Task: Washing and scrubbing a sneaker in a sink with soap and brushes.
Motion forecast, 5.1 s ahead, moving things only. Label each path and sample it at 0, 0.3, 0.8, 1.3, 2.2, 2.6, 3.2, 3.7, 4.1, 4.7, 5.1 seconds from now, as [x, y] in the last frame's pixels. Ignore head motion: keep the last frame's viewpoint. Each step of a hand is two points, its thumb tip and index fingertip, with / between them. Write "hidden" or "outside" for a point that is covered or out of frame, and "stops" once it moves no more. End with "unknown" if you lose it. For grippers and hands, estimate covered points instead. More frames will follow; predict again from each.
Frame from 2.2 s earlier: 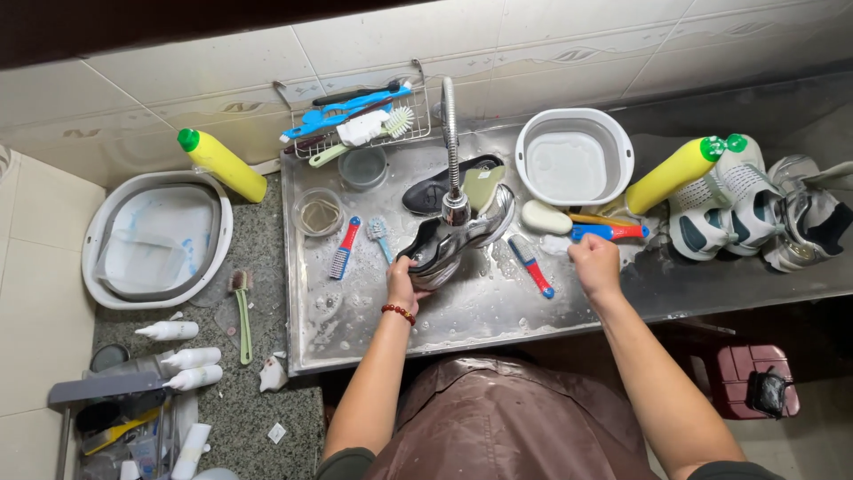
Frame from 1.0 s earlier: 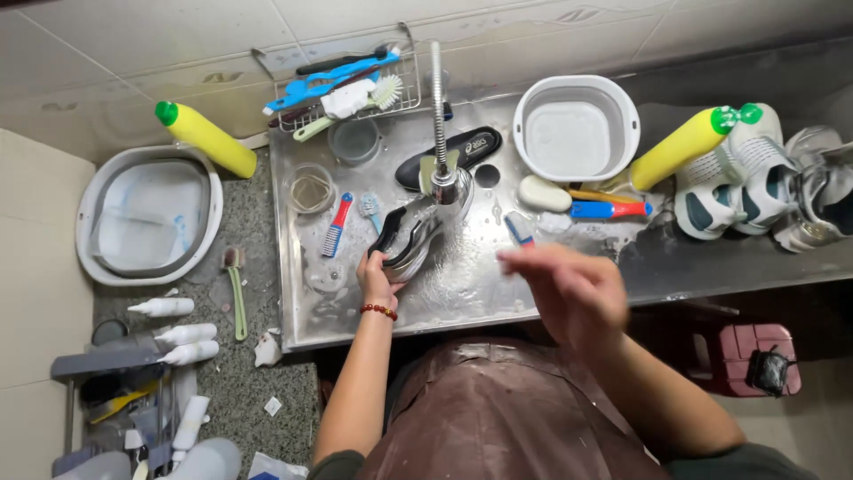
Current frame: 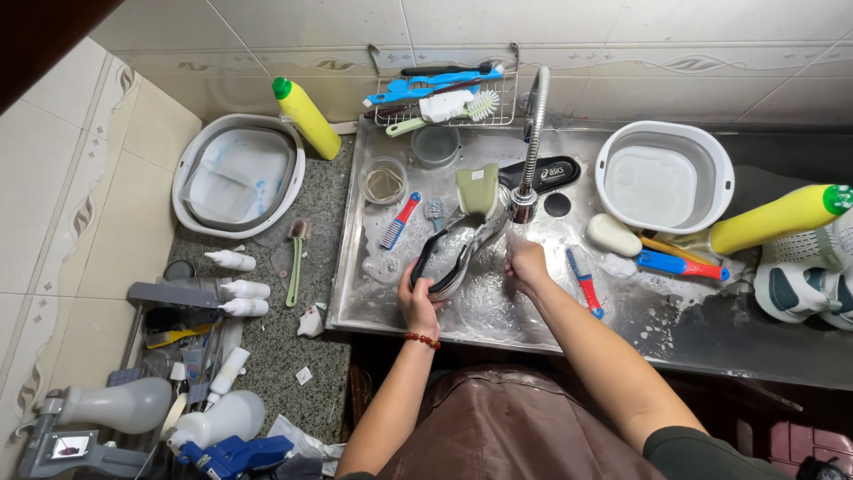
silver and white sneaker with black lining and olive tongue: [460, 243] [464, 244] [481, 243] [494, 253] [494, 254] [488, 255] [493, 255] [498, 264] [484, 251] [490, 255] [485, 250]
left hand: [428, 282]/[423, 259] [430, 282]/[420, 258] [466, 285]/[440, 259] [476, 264]/[475, 255] [482, 258]/[491, 253] [471, 239]/[501, 242] [455, 237]/[481, 237] [455, 244]/[483, 244] [442, 239]/[466, 236] [452, 243]/[471, 249] [443, 243]/[464, 233]
right hand: [506, 237]/[504, 249] [504, 262]/[506, 261] [524, 238]/[512, 235] [523, 238]/[518, 229] [483, 238]/[476, 238] [485, 257]/[485, 232] [486, 245]/[491, 222] [484, 260]/[486, 238] [471, 253]/[470, 235] [476, 257]/[470, 241] [473, 257]/[465, 244]

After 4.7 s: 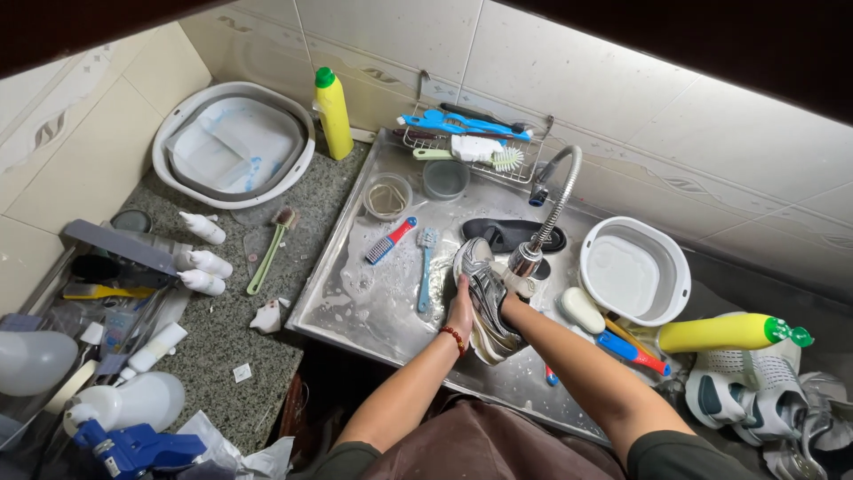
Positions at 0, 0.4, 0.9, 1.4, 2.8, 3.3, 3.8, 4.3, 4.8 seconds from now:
silver and white sneaker with black lining and olive tongue: [485, 299] [483, 292] [494, 309] [500, 319] [496, 299] [477, 287] [483, 284] [493, 285] [509, 263]
left hand: [462, 277]/[471, 287] [456, 273]/[471, 270] [466, 294]/[494, 289] [475, 303]/[504, 303] [470, 279]/[489, 278] [448, 274]/[468, 275] [457, 271]/[467, 277] [474, 267]/[479, 280] [500, 291]/[482, 261]
right hand: [468, 296]/[465, 279] [466, 295]/[461, 281] [520, 280]/[501, 277] [531, 282]/[517, 277] [495, 314]/[488, 295] [490, 340]/[491, 331] [496, 324]/[499, 322] [489, 329]/[481, 325] [510, 311]/[516, 311]

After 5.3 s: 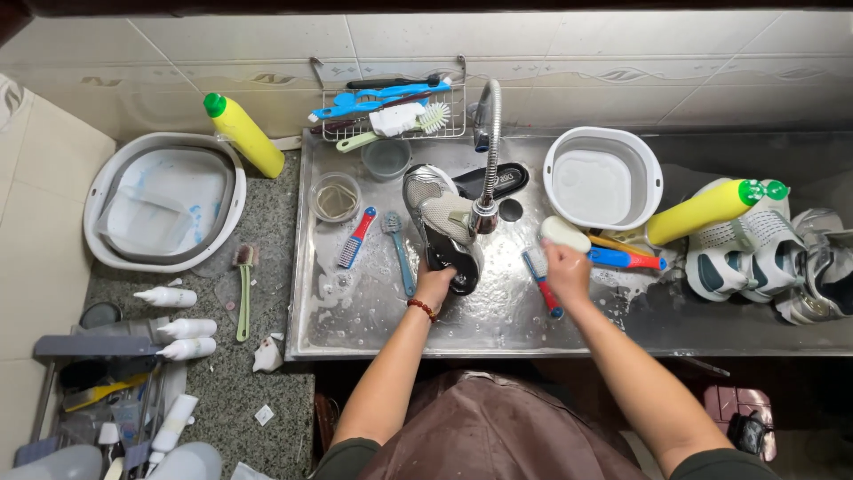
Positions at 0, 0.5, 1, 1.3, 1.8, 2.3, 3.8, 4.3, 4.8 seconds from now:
silver and white sneaker with black lining and olive tongue: [444, 228] [424, 240] [416, 232] [415, 232] [430, 230] [437, 227] [491, 253] [492, 247] [498, 265]
left hand: [455, 267]/[445, 249] [434, 281]/[402, 254] [441, 270]/[398, 255] [444, 275]/[405, 256] [448, 278]/[420, 252] [441, 263]/[406, 245] [476, 286]/[473, 275] [468, 268]/[465, 268] [464, 240]/[464, 241]
right hand: [544, 239]/[551, 259] [574, 195]/[576, 189] [461, 273]/[460, 269] [444, 271]/[446, 269] [456, 283]/[468, 273] [452, 276]/[452, 284] [523, 219]/[519, 208] [515, 247]/[497, 253] [524, 260]/[505, 267]

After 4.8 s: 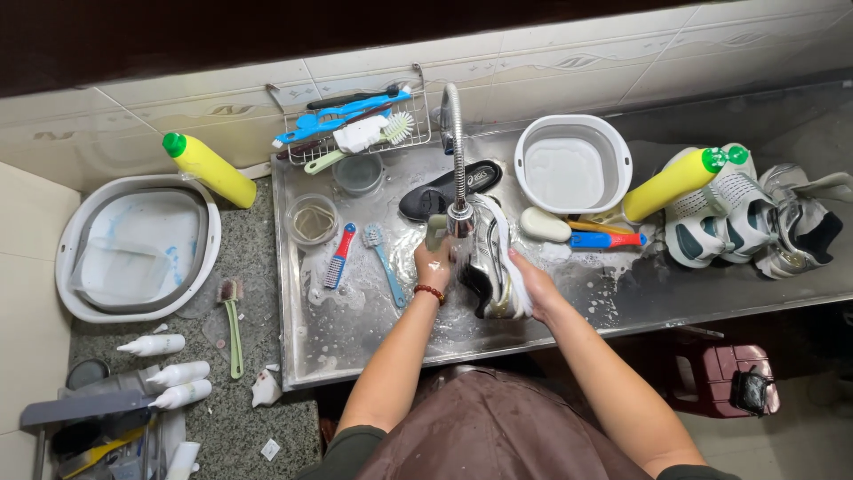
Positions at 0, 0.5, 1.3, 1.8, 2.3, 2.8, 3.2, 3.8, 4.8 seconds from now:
silver and white sneaker with black lining and olive tongue: [489, 257] [513, 285] [502, 306] [498, 301] [461, 267] [442, 262] [432, 265] [438, 272] [430, 221]
left hand: [452, 238]/[452, 238] [482, 239]/[470, 232] [463, 253]/[464, 240] [443, 223]/[458, 227] [390, 210]/[408, 203] [369, 228]/[365, 219] [371, 250]/[364, 237] [414, 228]/[402, 224] [442, 265]/[407, 238]
right hand: [513, 249]/[496, 258] [531, 277]/[512, 283] [517, 294]/[498, 322] [512, 289]/[492, 313] [520, 250]/[492, 265] [491, 237]/[468, 255] [485, 233]/[464, 254] [465, 269]/[462, 262] [455, 251]/[453, 255]

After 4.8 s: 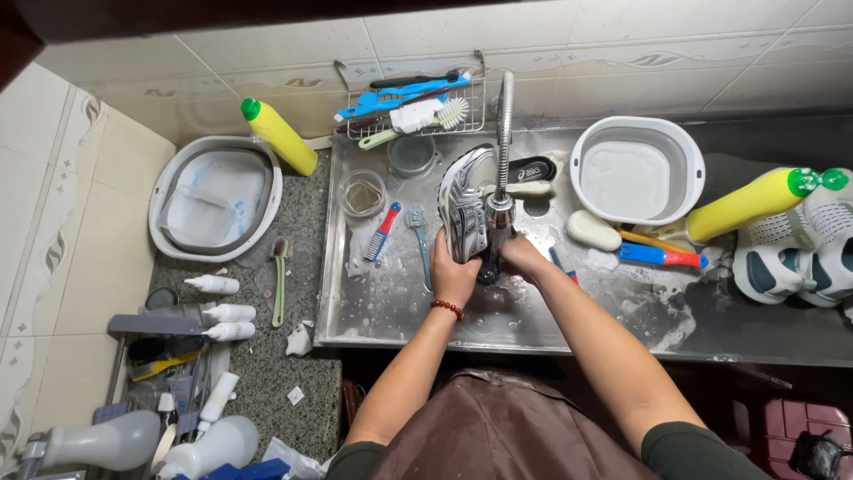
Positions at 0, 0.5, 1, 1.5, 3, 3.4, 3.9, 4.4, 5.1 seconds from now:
silver and white sneaker with black lining and olive tongue: [472, 213] [475, 212] [476, 212] [511, 248] [562, 236] [553, 239] [551, 241] [522, 264] [515, 274]
left hand: [476, 259]/[444, 227] [472, 253]/[446, 224] [476, 256]/[453, 222] [482, 267]/[482, 240] [507, 243]/[507, 237] [511, 243]/[509, 239] [508, 265]/[502, 258] [500, 263]/[486, 268] [499, 255]/[499, 247]
right hand: [493, 247]/[492, 251] [481, 266]/[478, 266] [505, 231]/[504, 240] [537, 199]/[540, 193] [578, 246]/[600, 229] [554, 260]/[583, 237] [569, 229]/[579, 223] [556, 219]/[558, 220] [532, 234]/[543, 243]

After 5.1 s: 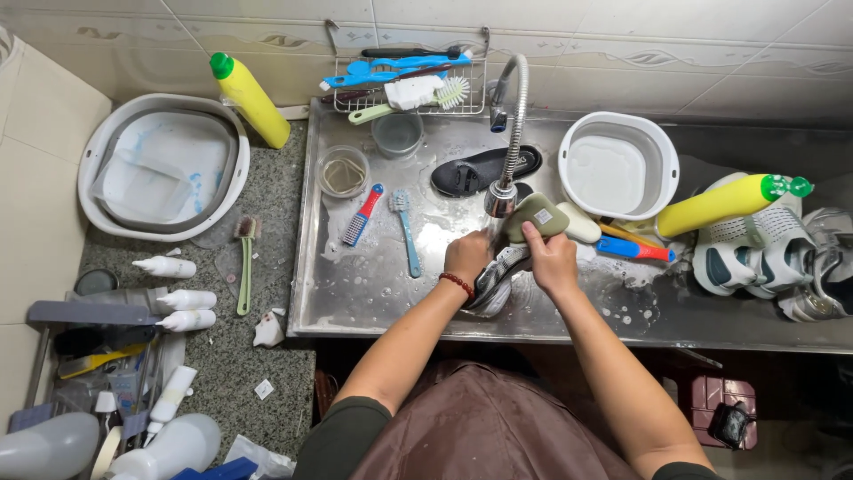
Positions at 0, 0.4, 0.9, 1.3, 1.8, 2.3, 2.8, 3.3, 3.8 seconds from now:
silver and white sneaker with black lining and olive tongue: [505, 263] [503, 265] [490, 260] [489, 254] [495, 234] [469, 227] [459, 219] [446, 223] [449, 218]
left hand: [489, 243]/[489, 235] [495, 241]/[490, 238] [479, 235]/[475, 233] [471, 234]/[468, 233] [464, 211]/[486, 209] [429, 208]/[446, 201] [421, 206]/[432, 197] [422, 203]/[422, 191] [429, 212]/[425, 190]
right hand: [528, 224]/[535, 233] [545, 225]/[538, 231] [510, 244]/[511, 234] [511, 245]/[488, 252] [520, 231]/[495, 237] [533, 236]/[502, 240] [496, 245]/[485, 239] [473, 260]/[472, 269] [479, 251]/[477, 257]

